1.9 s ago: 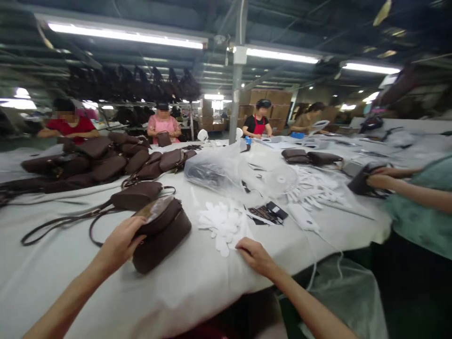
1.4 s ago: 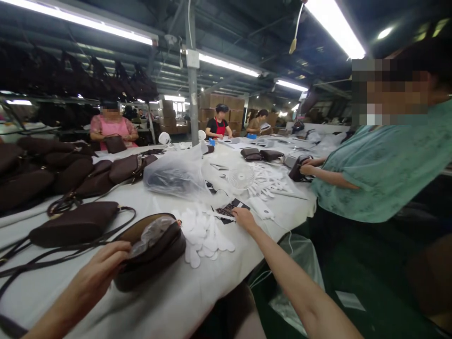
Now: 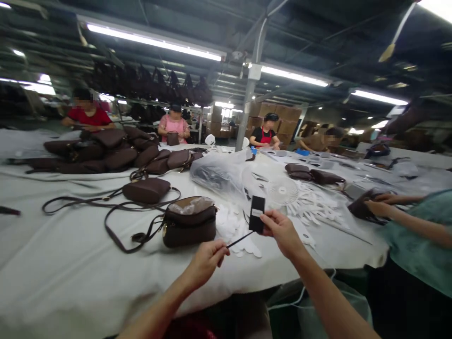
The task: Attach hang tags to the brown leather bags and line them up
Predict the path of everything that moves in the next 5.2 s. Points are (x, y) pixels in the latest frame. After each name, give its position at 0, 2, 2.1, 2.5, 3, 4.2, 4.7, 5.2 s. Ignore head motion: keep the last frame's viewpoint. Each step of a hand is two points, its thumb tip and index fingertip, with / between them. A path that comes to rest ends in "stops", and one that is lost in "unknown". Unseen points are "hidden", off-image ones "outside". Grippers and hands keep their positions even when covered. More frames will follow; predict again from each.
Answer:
black hang tag: (257, 214) hidden (203, 271) (190, 255) (170, 218) (177, 231) stops
left hand: (228, 248)/(228, 259) (145, 255)/(157, 245) (156, 251)/(164, 246) (159, 230)/(159, 222) (160, 216)/(160, 211) (166, 211)/(166, 211) (162, 212)/(164, 210) (167, 220)/(169, 218)

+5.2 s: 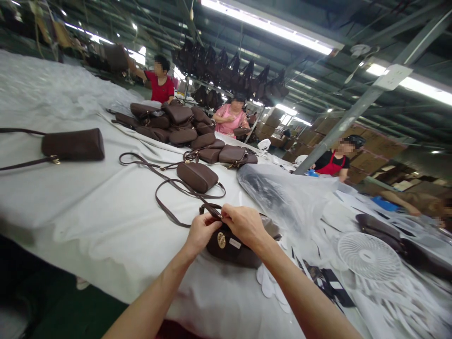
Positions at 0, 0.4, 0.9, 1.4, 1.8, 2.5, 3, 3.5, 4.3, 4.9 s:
black hang tag: (234, 241) (240, 244) (235, 244) (236, 244) (235, 243) (236, 241) (231, 239) (238, 227) (210, 219) (213, 289)
left hand: (224, 224)/(224, 221) (211, 222)/(210, 225) (215, 216)/(213, 216) (218, 219)/(215, 216) (216, 219)/(216, 219) (214, 218)/(208, 217) (213, 219)/(208, 216) (215, 218)/(215, 213) (208, 213)/(210, 208) (180, 261)/(183, 256)
right hand: (225, 217)/(223, 216) (230, 220)/(219, 215) (220, 216)/(216, 221) (221, 217)/(217, 221) (221, 217)/(219, 222) (224, 213)/(219, 213) (231, 251)/(217, 245) (228, 225)/(222, 226) (212, 218)/(210, 218) (239, 232)/(229, 204)

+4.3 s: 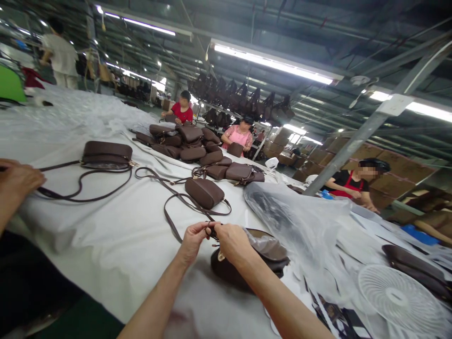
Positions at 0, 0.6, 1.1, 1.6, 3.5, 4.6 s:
brown leather bag: (250, 263) (251, 265) (251, 259) (249, 262) (228, 251) (228, 253)
black hang tag: (214, 233) (191, 245) stops
left hand: (213, 228)/(215, 224) (183, 276)/(187, 272) (229, 191)/(233, 195) (284, 224)/(256, 227) (207, 157)/(209, 169) (241, 175)/(235, 184)
right hand: (217, 234)/(215, 234) (243, 251)/(234, 220) (272, 257)/(262, 230) (273, 239)/(277, 202) (308, 270)/(307, 283) (247, 210)/(244, 211)

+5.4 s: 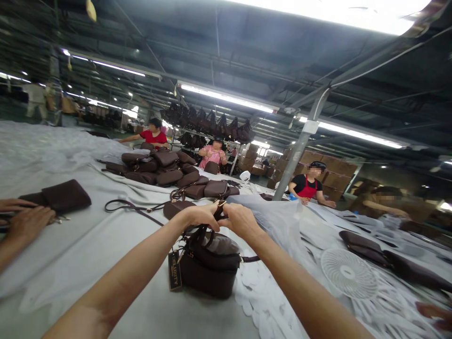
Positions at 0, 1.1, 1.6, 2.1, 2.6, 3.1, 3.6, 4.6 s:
brown leather bag: (208, 266) (209, 261) (211, 262) (211, 261) (216, 262) (218, 261) (222, 260) (220, 263)
left hand: (218, 231)/(225, 214) (213, 227)/(226, 217) (215, 229)/(226, 218) (209, 229)/(218, 225) (229, 225)/(222, 229) (220, 217)/(215, 222) (222, 218)/(217, 222) (221, 221)/(215, 224)
right hand: (220, 223)/(224, 215) (224, 218)/(221, 206) (226, 210)/(224, 211) (227, 212)/(225, 207) (226, 215)/(225, 212) (265, 288)/(255, 281) unknown

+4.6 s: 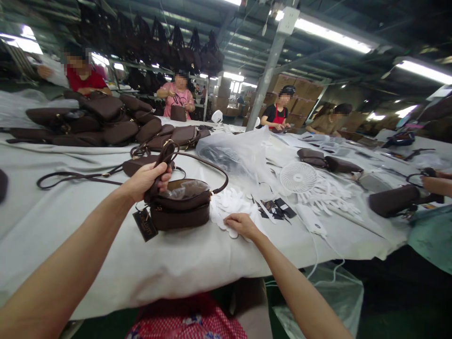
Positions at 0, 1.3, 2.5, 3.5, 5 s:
brown leather bag: (180, 205) (181, 204) (176, 205) (174, 206) (163, 214)
white paper strip: hidden (235, 232) (245, 196) (237, 215) (203, 208)
right hand: (227, 221)/(224, 224) (227, 226)/(227, 229) (249, 190)/(245, 188) (234, 207)/(233, 211) (188, 195)/(189, 200)

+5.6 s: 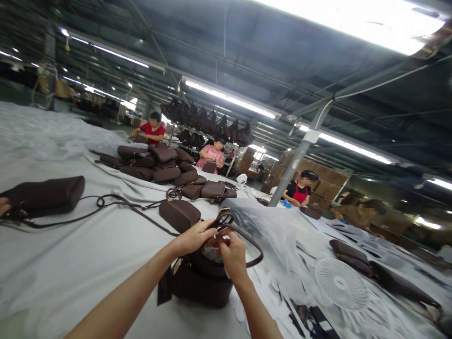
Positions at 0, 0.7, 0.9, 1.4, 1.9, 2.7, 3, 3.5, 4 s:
white paper strip: (223, 239) (229, 263) (225, 260) (220, 254) (226, 251) (225, 246) (232, 233) (228, 234) (229, 236)
left hand: (218, 232)/(218, 236) (220, 240)/(221, 215) (223, 243)/(220, 210) (222, 243)/(217, 208) (225, 235)/(223, 220) (227, 235)/(223, 240) (228, 240)/(229, 245) (225, 240)/(230, 245) (225, 243)/(227, 251)
right hand: (216, 235)/(215, 238) (222, 239)/(221, 236) (224, 231)/(222, 229) (221, 230)/(220, 228) (223, 224)/(220, 222) (226, 248)/(223, 239) (230, 234)/(230, 233) (228, 236)/(229, 226) (228, 228)/(229, 235)

